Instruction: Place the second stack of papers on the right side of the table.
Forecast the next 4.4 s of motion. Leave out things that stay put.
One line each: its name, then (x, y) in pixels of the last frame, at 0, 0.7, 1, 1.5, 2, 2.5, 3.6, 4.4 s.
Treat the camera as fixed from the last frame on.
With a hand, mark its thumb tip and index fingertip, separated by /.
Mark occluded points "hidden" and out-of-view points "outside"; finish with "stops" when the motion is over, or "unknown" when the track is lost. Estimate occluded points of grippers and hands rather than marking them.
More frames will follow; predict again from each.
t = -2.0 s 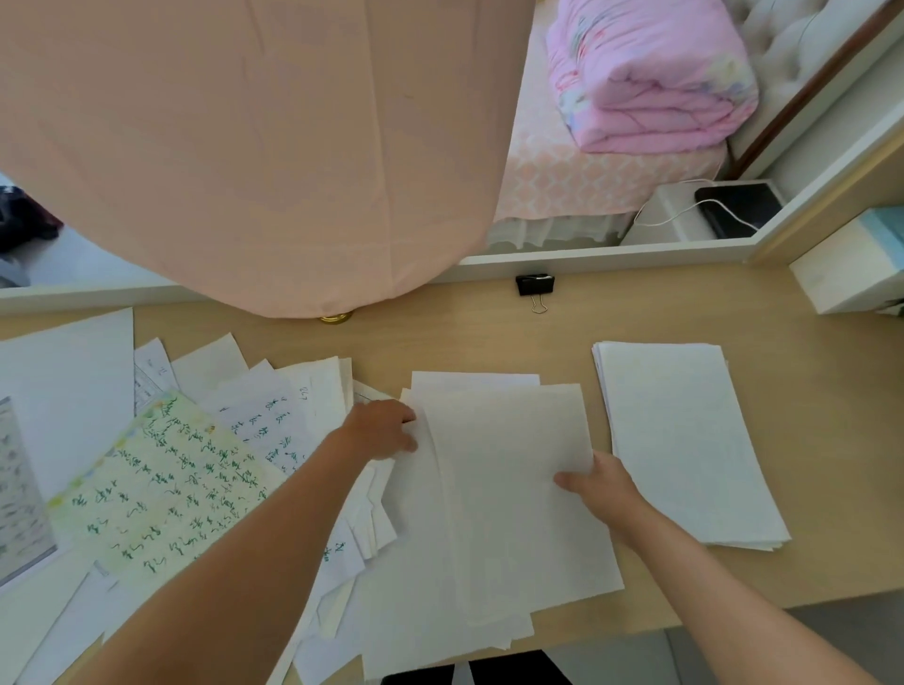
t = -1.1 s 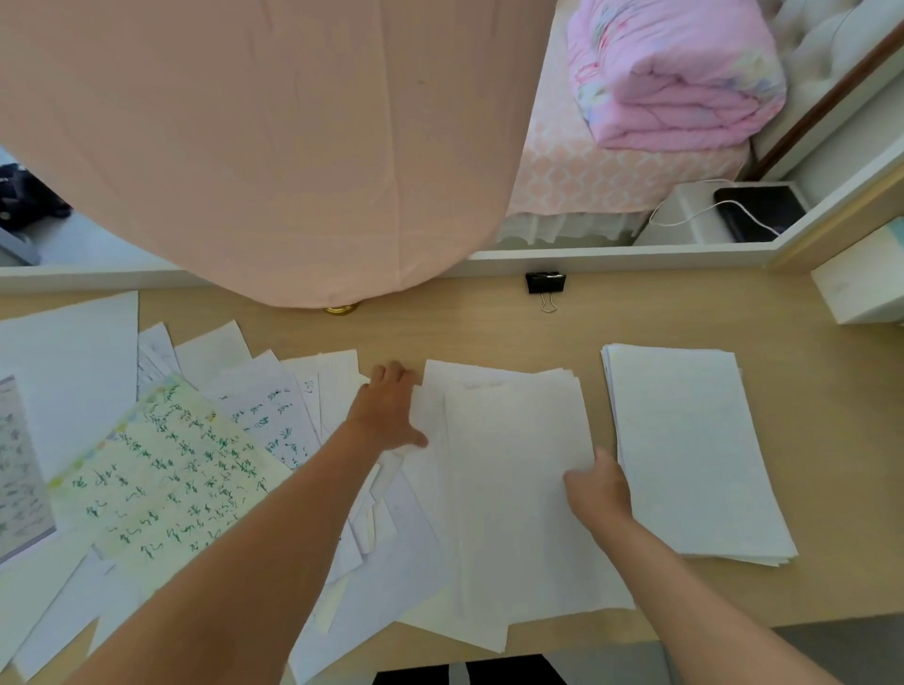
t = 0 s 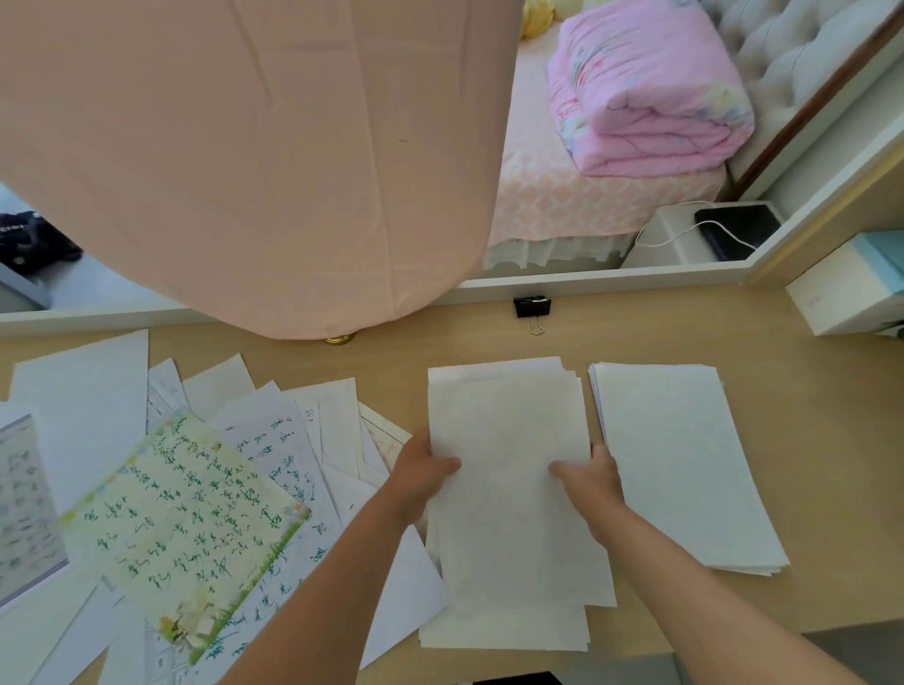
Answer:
stack of white papers: (511, 491) (514, 404) (505, 392) (347, 500) (191, 546) (198, 550) (311, 520) (374, 494)
green floral handwritten sheet: (186, 525) (186, 525) (186, 525) (186, 525) (113, 486) (157, 448) (314, 389) (356, 370)
left hand: (455, 467)/(458, 436) (468, 411)/(434, 376) (448, 402)/(426, 366) (226, 533)/(241, 509) (102, 568)/(77, 563) (105, 546)/(117, 531) (198, 548)/(167, 482) (191, 484)/(184, 480)
right hand: (554, 466)/(568, 445) (552, 421)/(564, 377) (557, 398)/(554, 373) (395, 465)/(384, 443) (242, 492)/(254, 469) (229, 508)/(243, 484) (354, 487)/(353, 469) (407, 470)/(409, 455)

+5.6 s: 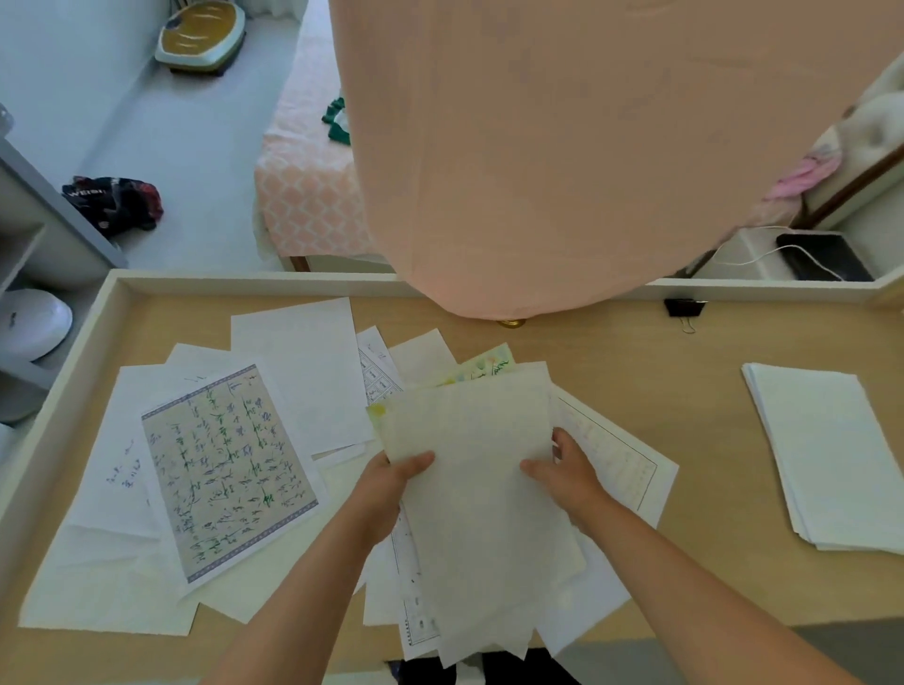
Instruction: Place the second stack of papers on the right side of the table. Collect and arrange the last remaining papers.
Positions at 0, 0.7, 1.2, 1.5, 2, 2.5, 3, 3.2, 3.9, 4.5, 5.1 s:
stack of white papers: (480, 494) (709, 436) (713, 439) (693, 434) (696, 438) (850, 461) (826, 455) (809, 446) stops
green floral handwritten sheet: (466, 371) (751, 359) hidden hidden hidden hidden hidden hidden hidden hidden hidden
stack of cream and white papers: hidden hidden hidden hidden hidden hidden hidden hidden (510, 480) (505, 489) (573, 480)
left hand: (433, 459)/(433, 451) (746, 416)/(703, 384) (725, 383)/(727, 380) (714, 434)/(668, 400) (658, 436)/(673, 397) (820, 437)/(835, 439) (852, 450)/(805, 432) (828, 437)/(783, 410) (465, 477)/(419, 452) (460, 476)/(419, 462) (450, 472)/(411, 425)
right hand: (523, 463)/(533, 433) (772, 442)/(798, 396) (786, 453)/(773, 413) (770, 454)/(760, 429) (797, 464)/(785, 425) outside outside/(887, 439) outside/(891, 414) (586, 460)/(580, 432) (546, 451)/(556, 437) (611, 434)/(615, 417)

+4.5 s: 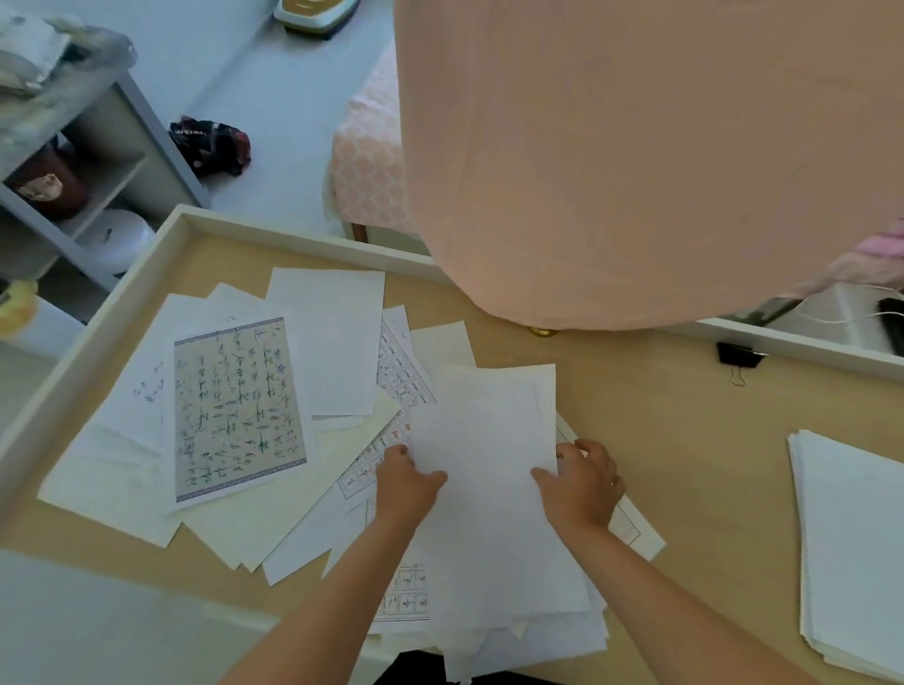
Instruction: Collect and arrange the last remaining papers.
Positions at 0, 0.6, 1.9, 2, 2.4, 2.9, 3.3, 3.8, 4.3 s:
stack of cream and white papers: (487, 497) (561, 506) (525, 524) (456, 484) (426, 467) (418, 461) (491, 482) (514, 530) (562, 533)
left hand: (444, 472)/(409, 448) (437, 465)/(410, 410) (456, 446)/(441, 474) (467, 484)/(457, 487) (404, 454)/(373, 383) (414, 414)/(387, 358) (453, 434)/(454, 427) (491, 481)/(467, 465) (469, 460)/(452, 416)
right hand: (539, 470)/(554, 458) (612, 470)/(622, 453) (545, 453)/(523, 442) (549, 432)/(530, 446) (519, 463)/(511, 454) (474, 460)/(474, 453) (582, 473)/(580, 500) (567, 509)/(577, 495) (611, 519)/(623, 497)

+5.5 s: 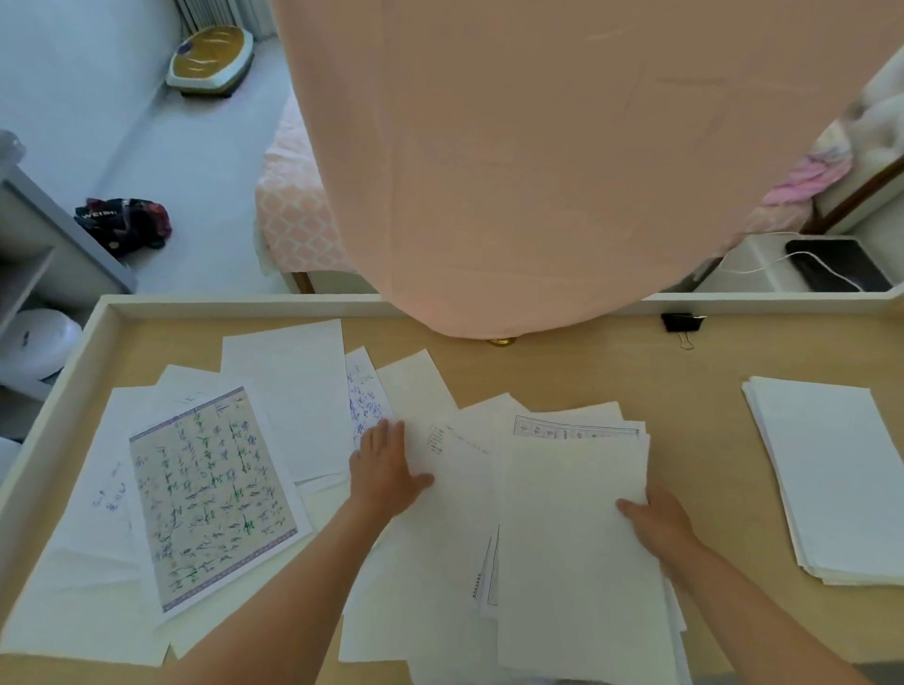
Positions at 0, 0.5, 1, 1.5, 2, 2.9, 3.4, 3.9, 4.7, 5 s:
stack of cream and white papers: (579, 548) (572, 557) (550, 537) (523, 536) (532, 485) (505, 512) (526, 506) (514, 505) (514, 483) (547, 476)
left hand: (430, 472)/(397, 421) (432, 484)/(410, 460) (464, 438)/(451, 432) (477, 421)/(453, 410) (401, 416)/(409, 426) (367, 484)/(379, 480) (376, 416)/(382, 416) (467, 460)/(448, 435) (463, 465)/(468, 448) (486, 463)/(491, 441)
right hand: (620, 504)/(620, 494) (612, 524)/(617, 494) (574, 475)/(566, 463) (529, 466)/(528, 467) (574, 432)/(572, 419) (564, 490)/(564, 481) (583, 486)/(587, 476) (578, 516)/(592, 512) (603, 467)/(597, 460) (590, 438)/(599, 427)

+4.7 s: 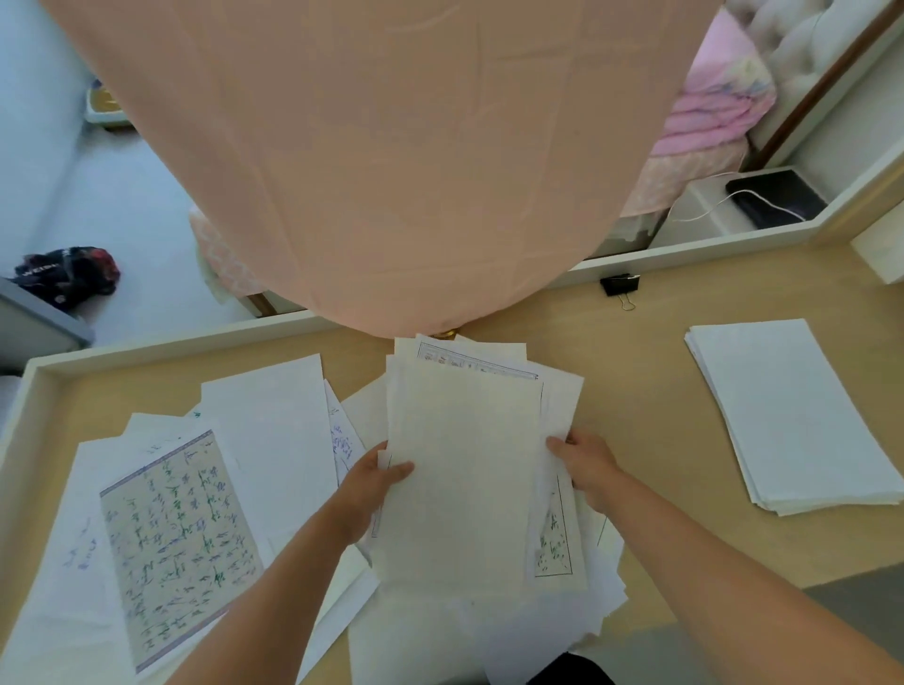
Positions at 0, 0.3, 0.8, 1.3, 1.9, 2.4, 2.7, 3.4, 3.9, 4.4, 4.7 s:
stack of cream and white papers: (466, 473) (488, 459) (507, 461) (455, 462) (465, 442) (486, 473) (499, 483) (485, 464) (507, 397) (543, 389) (582, 431)
left hand: (411, 466)/(415, 448) (427, 462)/(432, 439) (379, 431)/(391, 423) (413, 375)/(428, 380) (374, 443)/(372, 422) (398, 409)/(368, 404) (440, 454)/(438, 444) (446, 466)/(439, 437) (486, 424)/(443, 398) (508, 430)/(508, 382) (561, 443)/(560, 426)
right hand: (551, 441)/(546, 435) (531, 416)/(541, 403) (542, 404)/(534, 389) (469, 408)/(458, 397) (481, 397)/(480, 380) (512, 438)/(503, 412) (529, 445)/(527, 421) (532, 462)/(536, 432) (572, 423)/(577, 385) (627, 394)/(616, 373) (650, 411)/(638, 383)

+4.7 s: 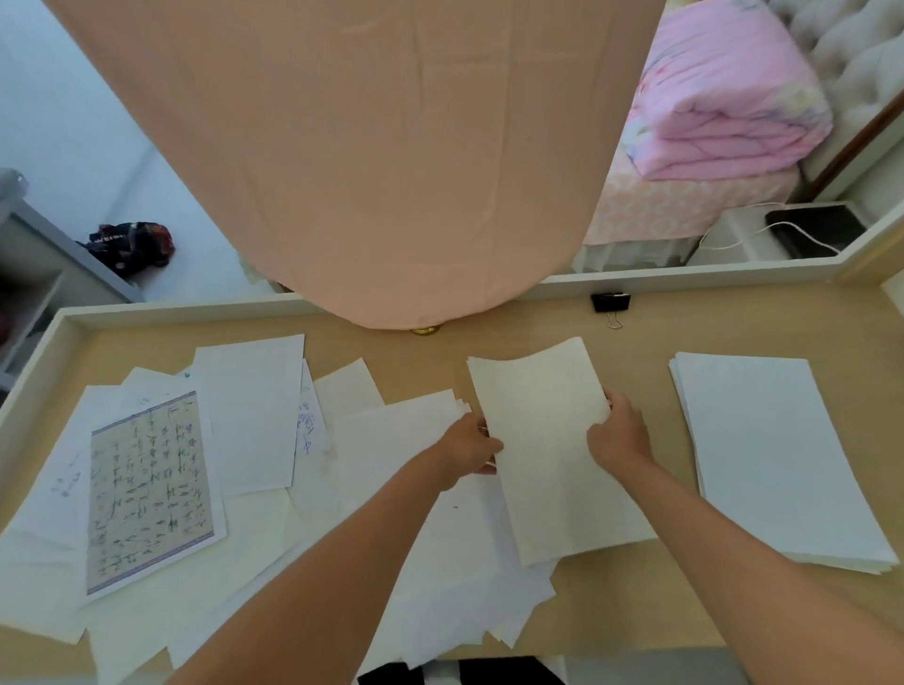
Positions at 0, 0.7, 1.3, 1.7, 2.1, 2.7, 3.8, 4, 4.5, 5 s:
purple-bordered sheet with green calligraphy: (148, 490) (148, 490) (138, 492) (126, 479) (119, 488) (158, 437) (270, 469) (258, 468) (180, 494) (130, 501)
purple-bordered sheet with dark calligraphy: hidden hidden hidden hidden hidden (73, 490) (157, 476) (149, 489) (130, 423) (87, 412)
left hand: (500, 449)/(505, 433) (226, 475)/(226, 453) (107, 502)/(70, 487) (99, 475)/(109, 459) (88, 483)/(88, 478) (105, 427)/(116, 421) (167, 451)/(169, 393) (161, 440)/(147, 427) (122, 467)/(135, 470) (83, 494)/(101, 477)
right hand: (602, 433)/(599, 404) (320, 468)/(307, 463) (172, 483)/(227, 445) (199, 447)/(236, 432) (231, 472)/(242, 428) (221, 418)/(228, 415) (306, 427)/(310, 429) (297, 435)/(295, 422) (240, 463)/(247, 448) (180, 484)/(202, 464)

